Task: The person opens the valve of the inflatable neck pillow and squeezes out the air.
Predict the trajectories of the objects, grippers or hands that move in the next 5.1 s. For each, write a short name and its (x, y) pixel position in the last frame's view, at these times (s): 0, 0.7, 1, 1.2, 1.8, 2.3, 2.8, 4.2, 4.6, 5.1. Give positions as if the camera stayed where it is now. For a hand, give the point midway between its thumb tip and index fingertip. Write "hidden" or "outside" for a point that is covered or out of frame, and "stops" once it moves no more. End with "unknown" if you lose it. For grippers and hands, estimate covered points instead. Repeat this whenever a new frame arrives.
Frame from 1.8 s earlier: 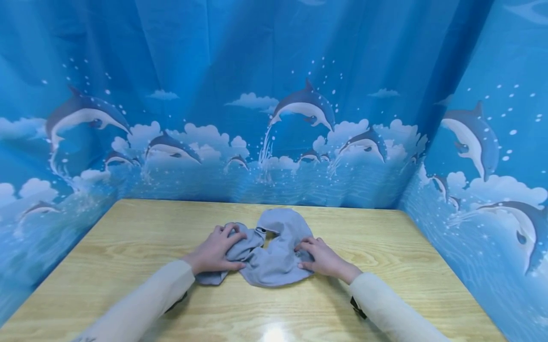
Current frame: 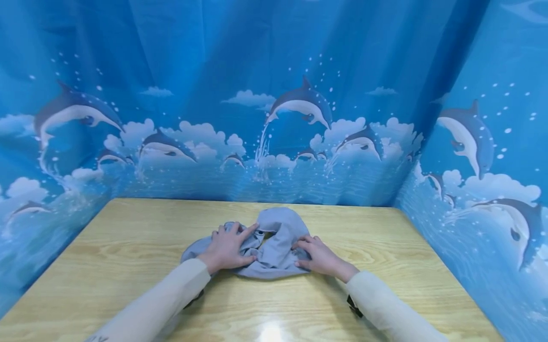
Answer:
left hand: (257, 241) (257, 244) (258, 245) (260, 245) (261, 250) (264, 252) (270, 247) (269, 256) (268, 256) (274, 255)

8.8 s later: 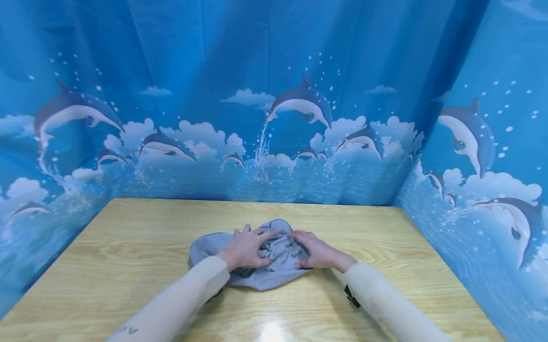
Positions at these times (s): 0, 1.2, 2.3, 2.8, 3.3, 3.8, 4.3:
right hand: (290, 250) (289, 256) (289, 257) (289, 258) (289, 256) (288, 261) (286, 261)

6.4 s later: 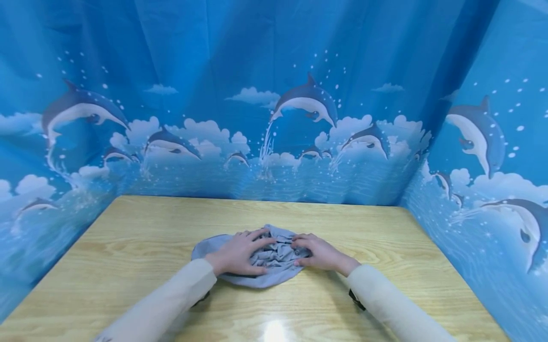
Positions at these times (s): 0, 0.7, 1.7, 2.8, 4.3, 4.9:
left hand: (273, 255) (261, 260) (249, 261) (242, 265) (250, 264) (268, 265)

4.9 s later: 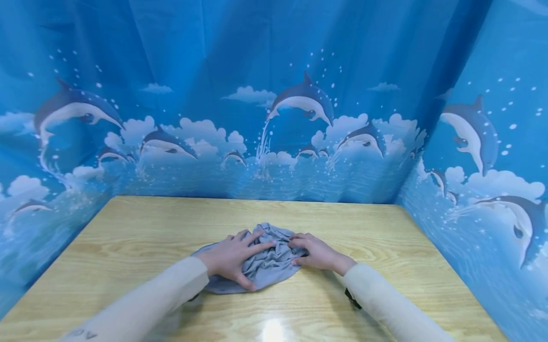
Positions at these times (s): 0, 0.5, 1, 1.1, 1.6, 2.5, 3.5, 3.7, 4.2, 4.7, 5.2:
left hand: (266, 264) (267, 263) (268, 262) (269, 260) (272, 259) (273, 258) (257, 255) (253, 258) (251, 255) (246, 251) (241, 260)

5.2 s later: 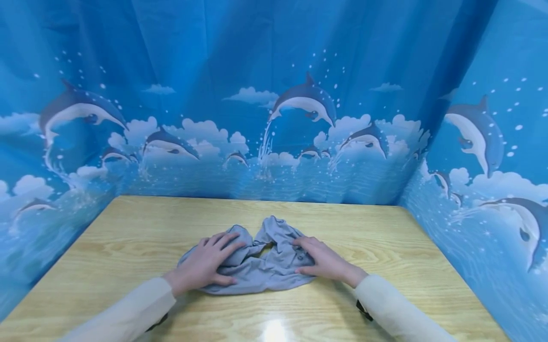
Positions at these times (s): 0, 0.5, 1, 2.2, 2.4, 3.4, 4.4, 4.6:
left hand: (242, 261) (240, 257) (239, 254) (237, 258) (236, 257) (227, 254) (235, 264) (235, 265)
right hand: (293, 256) (295, 257) (299, 258) (299, 261) stops

